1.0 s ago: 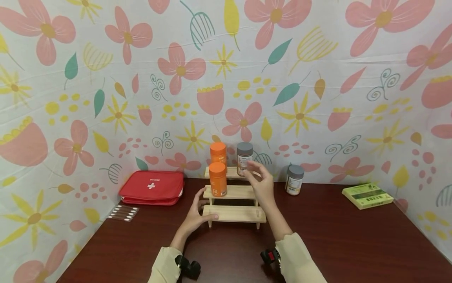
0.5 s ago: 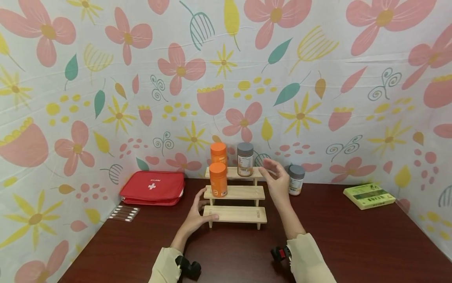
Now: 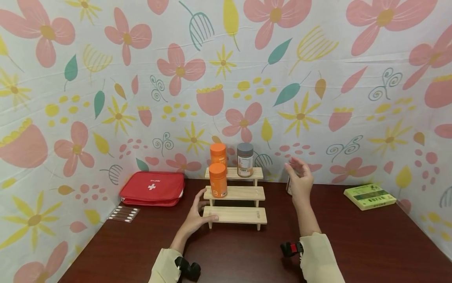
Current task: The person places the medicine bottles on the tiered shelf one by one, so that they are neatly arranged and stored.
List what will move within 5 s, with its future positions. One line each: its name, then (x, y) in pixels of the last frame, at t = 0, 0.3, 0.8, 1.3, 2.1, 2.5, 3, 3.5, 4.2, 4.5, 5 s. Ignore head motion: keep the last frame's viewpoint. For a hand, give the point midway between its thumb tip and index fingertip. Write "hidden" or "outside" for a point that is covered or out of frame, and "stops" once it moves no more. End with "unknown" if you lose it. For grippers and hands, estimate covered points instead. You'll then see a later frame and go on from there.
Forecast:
white medicine bottle with gray cap: (295, 181) (295, 181) (295, 181) (295, 181) (295, 181) (296, 181) (296, 178) (288, 171) (269, 171) (253, 177) (244, 181)
right hand: (297, 160) (310, 162) (310, 167) (306, 170) (306, 172) (306, 173) (310, 169) (302, 163) (281, 162) (264, 168) (254, 172)

